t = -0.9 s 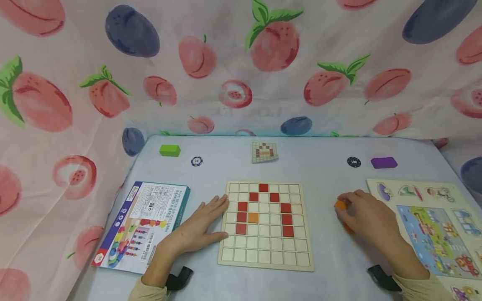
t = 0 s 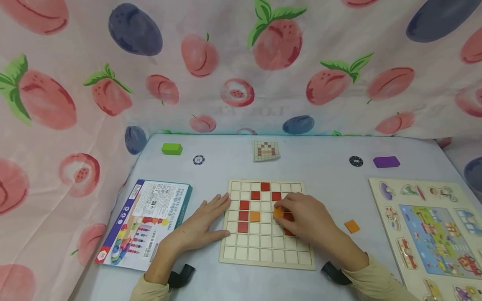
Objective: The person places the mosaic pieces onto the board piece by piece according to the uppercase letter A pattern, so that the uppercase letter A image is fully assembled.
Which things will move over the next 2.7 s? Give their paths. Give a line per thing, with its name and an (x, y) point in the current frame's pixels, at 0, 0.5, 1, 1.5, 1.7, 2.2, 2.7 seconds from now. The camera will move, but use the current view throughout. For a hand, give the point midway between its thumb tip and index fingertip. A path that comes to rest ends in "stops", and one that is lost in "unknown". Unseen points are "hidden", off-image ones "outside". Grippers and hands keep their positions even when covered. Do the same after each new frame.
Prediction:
orange square mosaic tile: (278, 213) (266, 216) stops
orange square mosaic tile: (352, 226) (352, 226) (352, 226) (352, 226) (352, 227) (328, 220) hidden
right hand: (278, 214) (266, 222) (296, 219) (350, 230) (350, 231) (326, 223) unknown

